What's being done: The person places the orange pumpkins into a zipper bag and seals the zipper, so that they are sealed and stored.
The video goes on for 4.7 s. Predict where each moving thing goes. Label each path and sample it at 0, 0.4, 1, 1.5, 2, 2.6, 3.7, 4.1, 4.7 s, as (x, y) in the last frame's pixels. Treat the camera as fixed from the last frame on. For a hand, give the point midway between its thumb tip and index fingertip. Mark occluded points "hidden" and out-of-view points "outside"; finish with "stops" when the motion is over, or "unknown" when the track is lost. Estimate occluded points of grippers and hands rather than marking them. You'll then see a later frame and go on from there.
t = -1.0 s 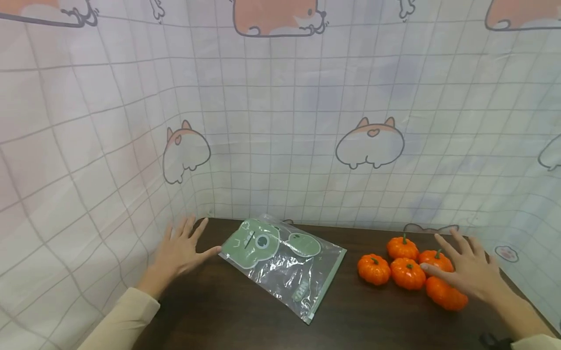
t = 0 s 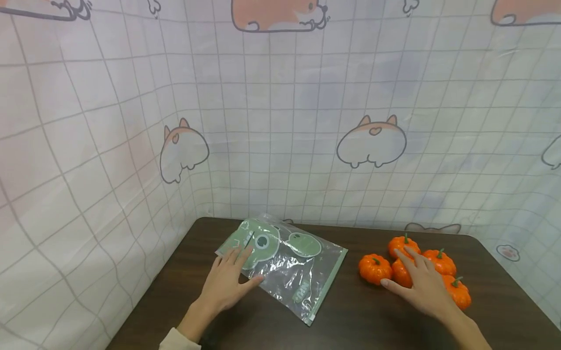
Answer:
clear zipper bag with green cartoon print: (283, 265) (283, 265) (283, 265) (282, 263) (282, 259) (283, 252) (282, 250) (284, 249) (290, 249)
small orange pumpkin: (375, 269) (375, 269) (375, 269) (369, 268) (368, 269) (367, 270) (354, 267) (349, 265) (338, 269)
left hand: (257, 257) (283, 268) (312, 287) (313, 298) (307, 295) (300, 280) (302, 269) (304, 267) (311, 267)
right hand: (384, 260) (370, 256) (364, 258) (361, 260) (359, 263) (360, 263) (349, 260) (343, 258) (334, 262)

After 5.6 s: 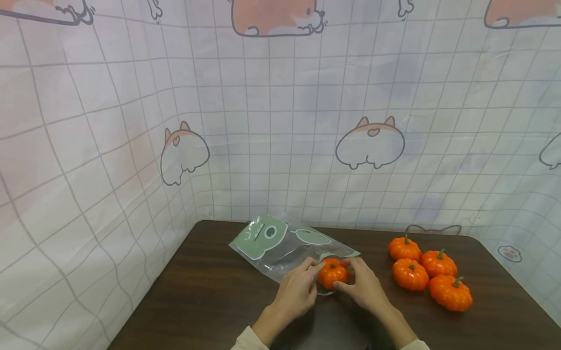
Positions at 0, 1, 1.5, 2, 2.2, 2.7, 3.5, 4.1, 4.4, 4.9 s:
small orange pumpkin: (331, 274) (319, 269) stops
small orange pumpkin: (410, 275) (410, 275) (410, 275) (410, 275) (410, 275) (409, 273) (406, 270) (399, 262) (392, 262) (375, 265)
right hand: (334, 269) (339, 264) (373, 248) (400, 248) (403, 252) (400, 261) (398, 263) (391, 256) (384, 255) (368, 257)

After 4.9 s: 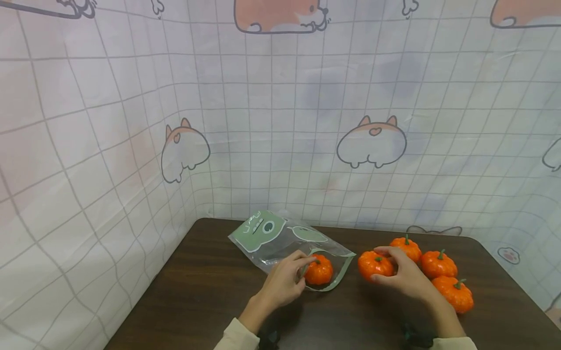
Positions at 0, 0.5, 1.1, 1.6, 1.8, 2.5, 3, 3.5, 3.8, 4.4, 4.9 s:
small orange pumpkin: (375, 266) (359, 271) (342, 279) (335, 280) (333, 277) (327, 278) (323, 279) stops
right hand: (369, 258) (353, 264) (336, 273) (329, 274) (330, 271) (327, 273) (328, 274) (327, 274) (333, 271) (367, 251) (429, 247)

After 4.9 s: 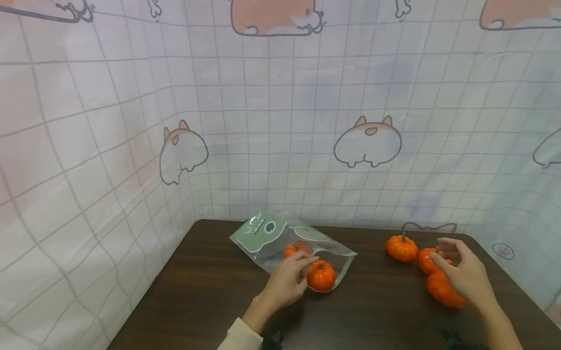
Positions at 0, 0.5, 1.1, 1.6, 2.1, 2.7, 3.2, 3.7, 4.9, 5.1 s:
small orange pumpkin: (447, 290) (447, 290) (447, 290) (447, 288) (447, 288) (441, 287) (425, 270) (392, 276) (340, 278) (336, 278)
right hand: (425, 243) (461, 263) (451, 276) (448, 279) (446, 281) (440, 278) (425, 265) (392, 270) (341, 271) (336, 271)

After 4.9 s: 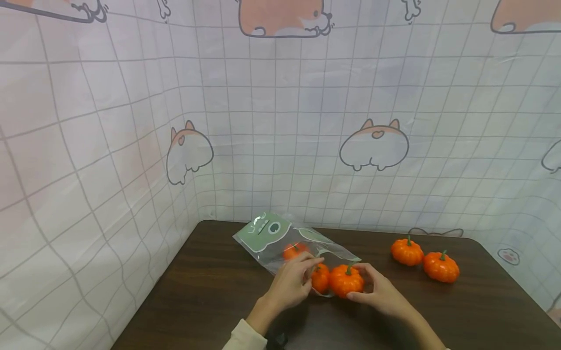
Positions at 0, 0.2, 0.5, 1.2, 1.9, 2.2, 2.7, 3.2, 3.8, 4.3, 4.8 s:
small orange pumpkin: (346, 281) (342, 281) (336, 280) (332, 277) (330, 274) (330, 274) (330, 274) (330, 275) (335, 280) stops
right hand: (346, 274) (342, 274) (337, 273) (333, 271) (334, 271) (334, 271) (335, 271) (338, 272) (354, 264) (377, 256) (414, 253)

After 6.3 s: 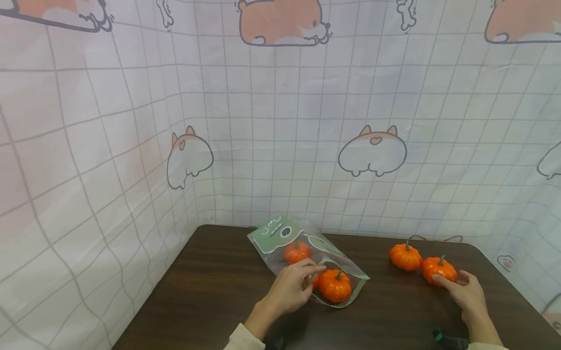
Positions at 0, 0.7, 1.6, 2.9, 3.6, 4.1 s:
small orange pumpkin: (439, 272) (439, 272) (441, 276) (414, 263) (383, 262) (364, 274)
right hand: (443, 268) (440, 267) (442, 270) (413, 258) (384, 259) (367, 268)

